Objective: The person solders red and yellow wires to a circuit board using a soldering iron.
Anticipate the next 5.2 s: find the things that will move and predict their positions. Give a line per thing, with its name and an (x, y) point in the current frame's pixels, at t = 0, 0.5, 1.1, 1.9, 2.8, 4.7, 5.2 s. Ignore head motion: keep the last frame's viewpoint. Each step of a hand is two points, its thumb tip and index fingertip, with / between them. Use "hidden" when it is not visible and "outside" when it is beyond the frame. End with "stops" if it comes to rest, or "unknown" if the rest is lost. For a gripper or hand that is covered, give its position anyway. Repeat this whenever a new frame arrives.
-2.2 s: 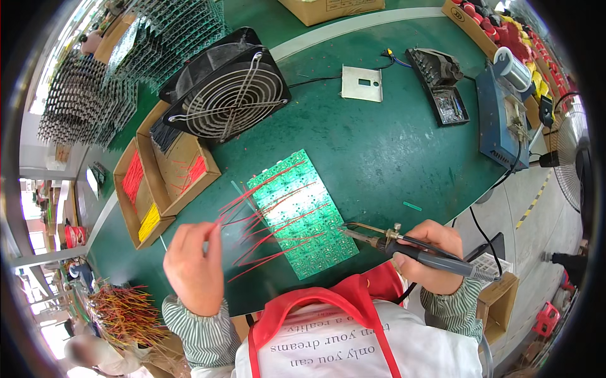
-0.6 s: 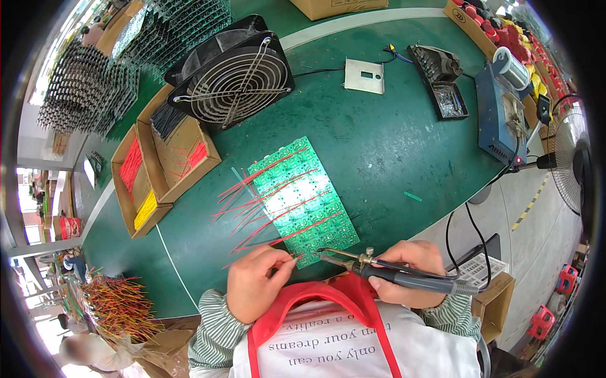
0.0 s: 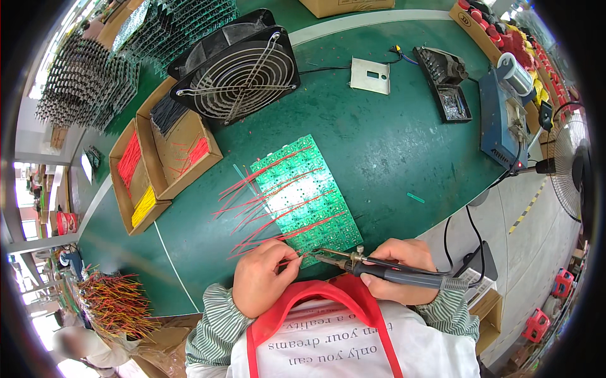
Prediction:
grey soldering iron with solder feeder: (390, 272) (405, 275) (406, 270) (423, 267) (423, 249) (431, 248) (426, 256)
small bunch of red wires: (292, 260) (237, 232) (306, 254) (322, 246) (312, 246) (324, 230) (330, 232)
left hand: (296, 262)/(291, 260) (236, 237)/(230, 237) (310, 257)/(305, 254) (323, 251)/(320, 248) (308, 251)/(304, 248) (316, 238)/(312, 234) (328, 237)/(323, 235)
right hand: (365, 277)/(373, 264) (380, 278)/(390, 266) (383, 271)/(393, 262) (402, 270)/(412, 258) (399, 250)/(409, 237) (406, 253)/(420, 236) (403, 259)/(413, 247)

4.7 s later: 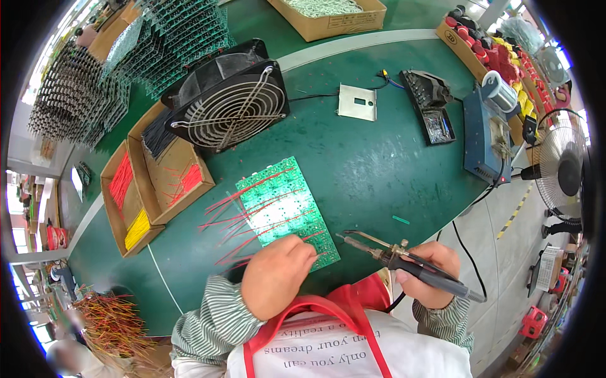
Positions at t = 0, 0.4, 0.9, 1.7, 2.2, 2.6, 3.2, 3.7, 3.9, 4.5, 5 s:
grey soldering iron with solder feeder: (418, 268) (414, 275) (418, 273) (391, 242) (383, 238) (387, 237) (387, 236) (388, 228) (386, 221) (349, 214) (347, 213)
green circuit board panel: (288, 217) (288, 217) (288, 217) (288, 217) (288, 217) (288, 217) (288, 217) (288, 217) (298, 230) stops
small bunch of yellow wires: hidden hidden hidden hidden (141, 210) (131, 197) (147, 265) (240, 187) (244, 192) (241, 204) (243, 205)
left hand: (309, 262)/(305, 259) (320, 260)/(315, 259) (321, 260)/(316, 258) (141, 219)/(138, 215) (141, 215)/(136, 213) (130, 205)/(128, 200) (179, 252)/(176, 246) (243, 190)/(239, 184) (249, 197)/(244, 192) (252, 210)/(245, 205) (254, 211)/(248, 207)
right hand: (394, 274)/(407, 258) (392, 279)/(402, 268) (394, 275)/(405, 264) (370, 247)/(379, 233) (359, 241)/(370, 228) (362, 240)/(372, 226) (366, 241)/(375, 228) (359, 230)/(368, 214) (357, 223)/(368, 208) (318, 219)/(325, 206) (315, 218)/(323, 205)

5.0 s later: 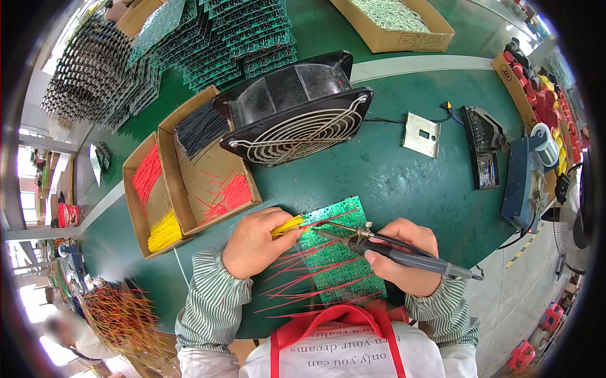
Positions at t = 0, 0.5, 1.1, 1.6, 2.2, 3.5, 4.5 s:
grey soldering iron with solder feeder: (400, 256) (418, 256) (415, 252) (429, 250) (429, 249) (443, 248) (401, 281)
small bunch of yellow wires: (288, 225) (256, 210) (306, 223) (320, 221) (325, 218) (343, 209) (298, 252)
left hand: (300, 234)/(293, 227) (270, 219)/(262, 214) (314, 229)/(309, 222) (318, 224)/(311, 218) (328, 224)/(322, 217) (347, 216)/(341, 209) (306, 257)/(299, 253)
right hand: (368, 256)/(377, 244) (388, 255)/(398, 244) (386, 252)/(394, 240) (402, 249)/(413, 239) (402, 248)/(412, 236) (417, 247)/(428, 236) (372, 281)/(381, 268)

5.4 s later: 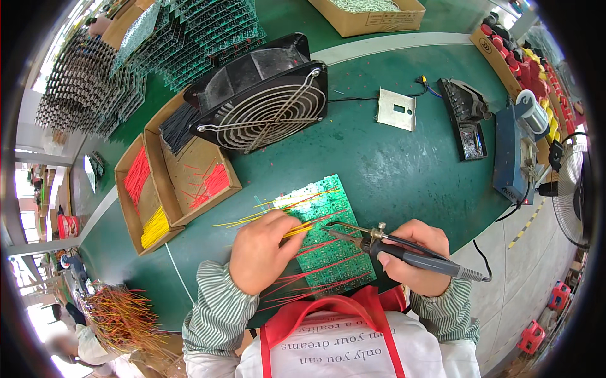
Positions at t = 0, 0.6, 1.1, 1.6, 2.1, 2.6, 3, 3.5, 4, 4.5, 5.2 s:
grey soldering iron with solder feeder: (408, 257) (406, 253) (419, 252) (420, 249) (433, 248) (434, 245) (427, 267) (393, 280) (402, 280) (412, 275) (411, 274)
small bunch of yellow wires: (296, 231) (302, 228) (316, 225) (319, 220) (332, 215) (338, 212) (276, 227) (296, 252) (259, 240) (307, 248) (308, 247)
left hand: (300, 234)/(293, 228) (307, 233)/(301, 227) (313, 228)/(307, 221) (321, 227)/(316, 220) (327, 220)/(322, 214) (338, 219)/(332, 212) (280, 236)/(274, 230) (300, 259)/(293, 254) (262, 245)/(257, 241) (311, 253)/(305, 248) (312, 252)/(305, 247)
right hand: (383, 258)/(392, 246) (382, 253)/(390, 240) (396, 252)/(405, 241) (396, 249)/(405, 237) (409, 247)/(419, 237) (410, 245)/(420, 235) (403, 270)/(413, 257) (368, 280)/(378, 269) (377, 281)/(387, 268) (388, 278)/(397, 264) (387, 276)/(397, 263)

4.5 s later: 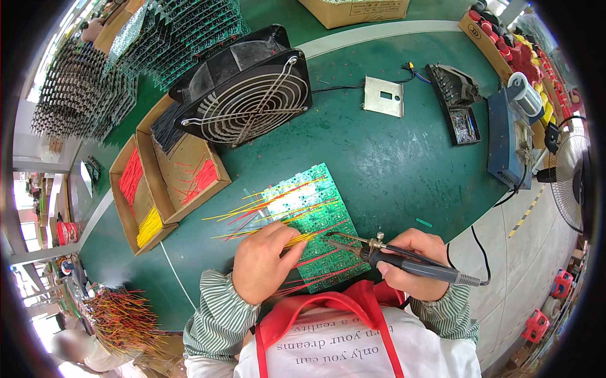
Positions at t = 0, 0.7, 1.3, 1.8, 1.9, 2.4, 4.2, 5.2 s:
grey soldering iron with solder feeder: (405, 264) (404, 262) (401, 262) (415, 263) (420, 263) (416, 259) (421, 242) (376, 258)
small bunch of yellow wires: (297, 240) (298, 240) (297, 239) (231, 212) (284, 228) (317, 232) hidden hidden
left hand: (302, 245)/(295, 240) (302, 244)/(295, 240) (303, 244)/(296, 240) (249, 225)/(242, 220) (282, 235)/(275, 229) (322, 239)/(312, 232) (219, 201)/(223, 191) (297, 265)/(300, 249)
right hand: (381, 267)/(389, 253) (379, 265)/(389, 252) (377, 266)/(386, 252) (391, 265)/(401, 252) (394, 264)/(404, 251) (393, 260)/(402, 248) (403, 241)/(408, 227) (360, 241)/(346, 233)

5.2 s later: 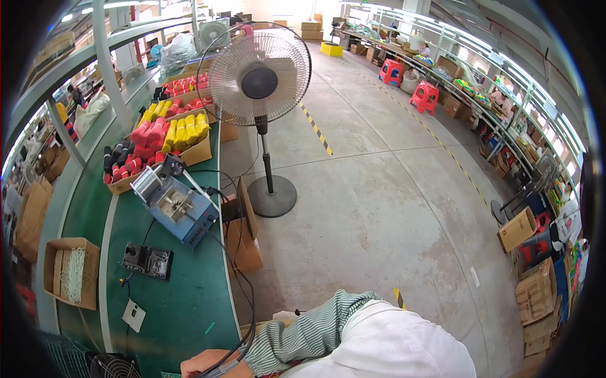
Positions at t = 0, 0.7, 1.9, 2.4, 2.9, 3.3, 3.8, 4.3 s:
grey soldering iron with solder feeder: (225, 369) outside (227, 377) (232, 367) (232, 374) (231, 374) (232, 364) hidden
right hand: outside outside outside outside/(227, 373) outside outside (234, 377)/(227, 368) unknown

